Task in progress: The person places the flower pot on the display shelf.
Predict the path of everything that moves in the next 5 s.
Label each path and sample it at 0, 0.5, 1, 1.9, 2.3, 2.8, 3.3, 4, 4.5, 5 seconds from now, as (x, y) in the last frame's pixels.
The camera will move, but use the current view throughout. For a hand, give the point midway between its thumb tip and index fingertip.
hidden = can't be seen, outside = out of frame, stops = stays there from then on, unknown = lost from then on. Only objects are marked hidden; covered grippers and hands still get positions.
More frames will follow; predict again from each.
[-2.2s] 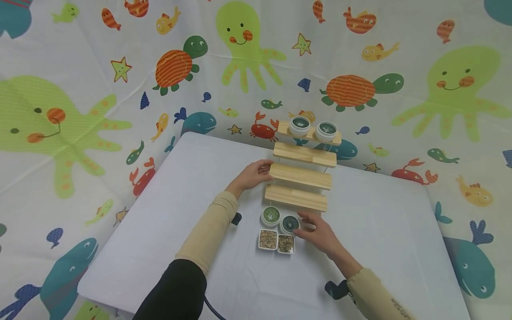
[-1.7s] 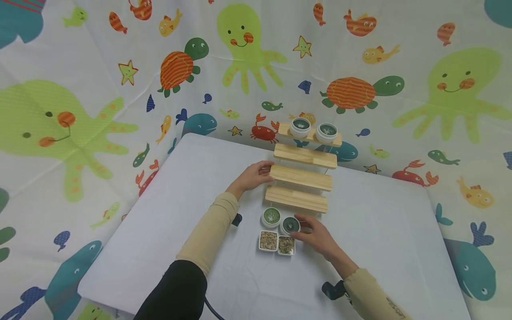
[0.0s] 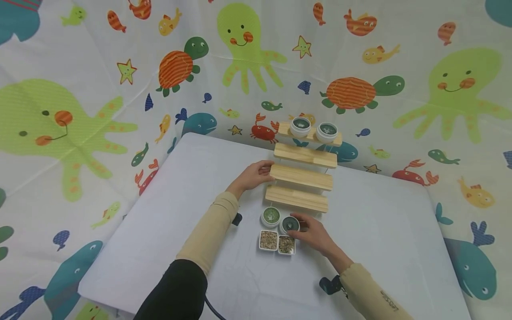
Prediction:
round white pot with dark green succulent: (290, 226) (291, 225) (294, 221) (298, 201) (302, 192) (305, 180) (306, 164) (303, 154) (300, 152) (298, 151)
right hand: (284, 225) (286, 224) (289, 219) (293, 201) (297, 191) (300, 177) (300, 161) (299, 151) (296, 149) (294, 146)

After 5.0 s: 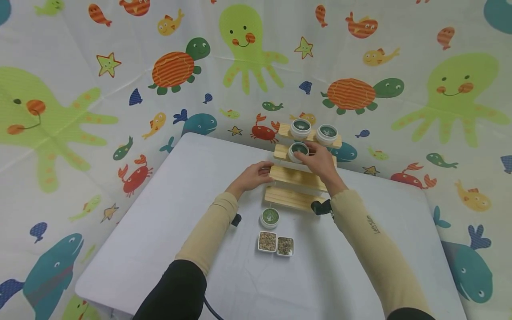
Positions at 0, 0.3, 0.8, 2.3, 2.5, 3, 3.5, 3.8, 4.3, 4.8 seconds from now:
right hand: (295, 147) (294, 147) (296, 147) (305, 181) (302, 188) (295, 202) (289, 215) (284, 224) (278, 235) (273, 240)

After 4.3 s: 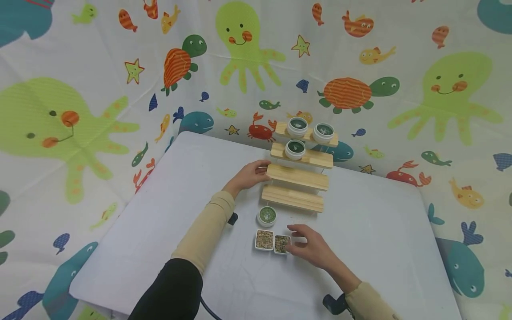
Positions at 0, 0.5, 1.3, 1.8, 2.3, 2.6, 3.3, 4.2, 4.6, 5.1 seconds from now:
square white pot with brownish pebbles: (282, 244) (283, 244) (283, 243) (284, 239) (292, 223) (300, 212) (317, 190) (325, 165) (320, 158) (319, 157)
right hand: (282, 238) (278, 245) (277, 245) (276, 240) (286, 224) (294, 211) (311, 188) (320, 163) (316, 156) (315, 154)

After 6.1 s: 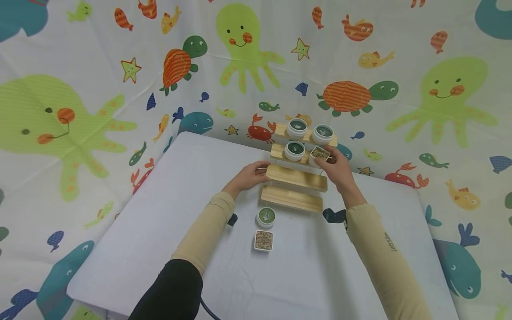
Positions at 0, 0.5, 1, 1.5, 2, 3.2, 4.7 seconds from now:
right hand: (315, 152) (323, 155) (322, 165) (312, 178) (298, 190) (275, 208) (263, 216)

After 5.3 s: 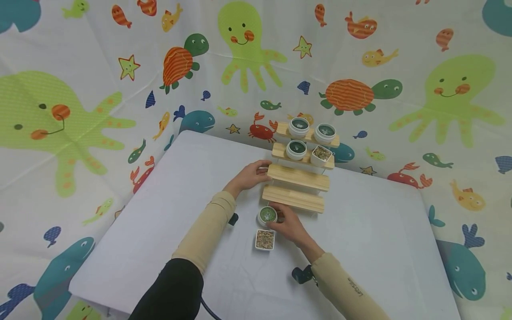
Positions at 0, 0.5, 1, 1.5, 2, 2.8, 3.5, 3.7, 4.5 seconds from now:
round white pot with light green succulent: (267, 216) (268, 217) (270, 216) (271, 213) (272, 209) (283, 192) (292, 180) (293, 177) (293, 174)
right hand: (263, 215) (263, 215) (265, 215) (266, 212) (267, 208) (279, 191) (289, 177) (290, 174) (289, 170)

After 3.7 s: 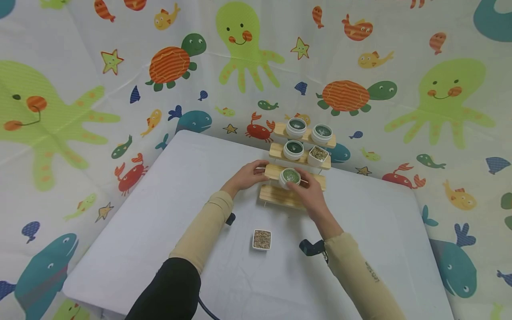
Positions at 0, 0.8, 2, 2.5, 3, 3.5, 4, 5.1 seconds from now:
right hand: (286, 175) (286, 171) (286, 168) (289, 169) (293, 188) (286, 204) (279, 216) (271, 226)

